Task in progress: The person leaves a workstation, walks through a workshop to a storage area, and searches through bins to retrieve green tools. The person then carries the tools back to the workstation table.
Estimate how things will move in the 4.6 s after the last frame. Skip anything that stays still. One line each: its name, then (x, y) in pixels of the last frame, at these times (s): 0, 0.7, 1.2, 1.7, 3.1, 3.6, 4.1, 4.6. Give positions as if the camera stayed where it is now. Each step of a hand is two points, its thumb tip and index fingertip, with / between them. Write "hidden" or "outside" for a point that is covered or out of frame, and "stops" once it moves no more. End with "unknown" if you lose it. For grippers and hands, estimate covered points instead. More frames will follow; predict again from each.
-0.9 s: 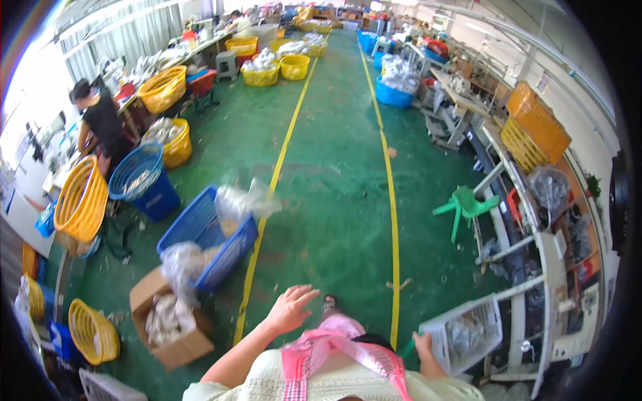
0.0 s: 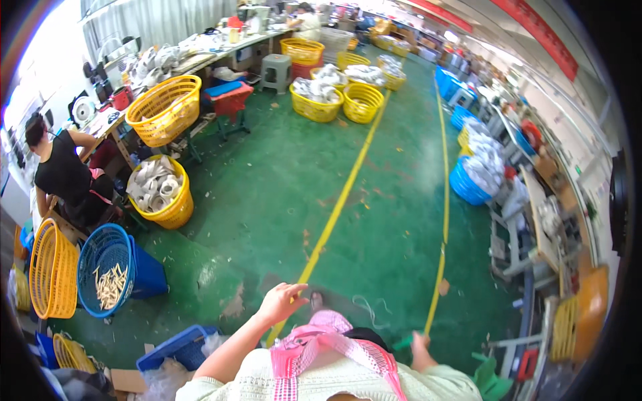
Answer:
green flat brush: (404, 343) (282, 95) (287, 73) (271, 60) (236, 51) (235, 51) (240, 53) (243, 43)
green flat brush: hidden (296, 104) (298, 80) hidden (243, 53) (239, 56) (244, 58) (249, 48)
red stool with blue mesh cushion: (229, 98) (229, 98) (229, 98) (229, 96) (227, 60) (226, 46) (224, 37) (227, 32)
left hand: (301, 300)/(303, 291) (250, 118)/(250, 120) (245, 82)/(244, 83) (237, 85)/(235, 84) (231, 68)/(231, 70) (233, 63)/(232, 65) (228, 61)/(227, 63) (222, 63)/(221, 65)
right hand: (410, 333)/(414, 333) (288, 97)/(290, 99) (293, 77)/(294, 78) (277, 63)/(278, 64) (239, 53)/(238, 55) (237, 55)/(237, 56) (244, 57)/(242, 58) (247, 47)/(248, 47)

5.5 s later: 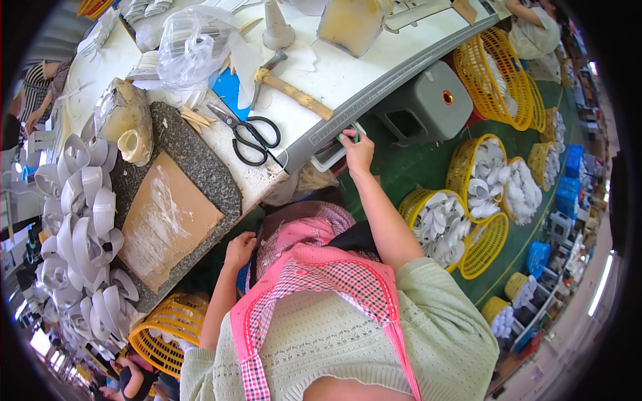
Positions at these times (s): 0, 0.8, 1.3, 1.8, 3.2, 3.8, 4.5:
green flat brush: hidden (363, 174) (352, 152) (356, 133) (176, 165) (136, 181) (159, 228)
pile of white shoe uppers: (85, 231) (85, 231) (85, 231) (85, 231) (85, 231) (85, 231) (144, 210)
left hand: (255, 240)/(253, 235) (259, 242)/(257, 238) (260, 244)/(259, 239) (258, 247)/(257, 243) (180, 248)/(179, 237) (131, 268)/(112, 265) (158, 286)/(148, 282)
right hand: (346, 138)/(350, 132) (352, 159)/(358, 146) (342, 159)/(351, 139) (350, 135)/(356, 133) (175, 159)/(175, 150) (120, 169)/(124, 171) (141, 216)/(140, 200)

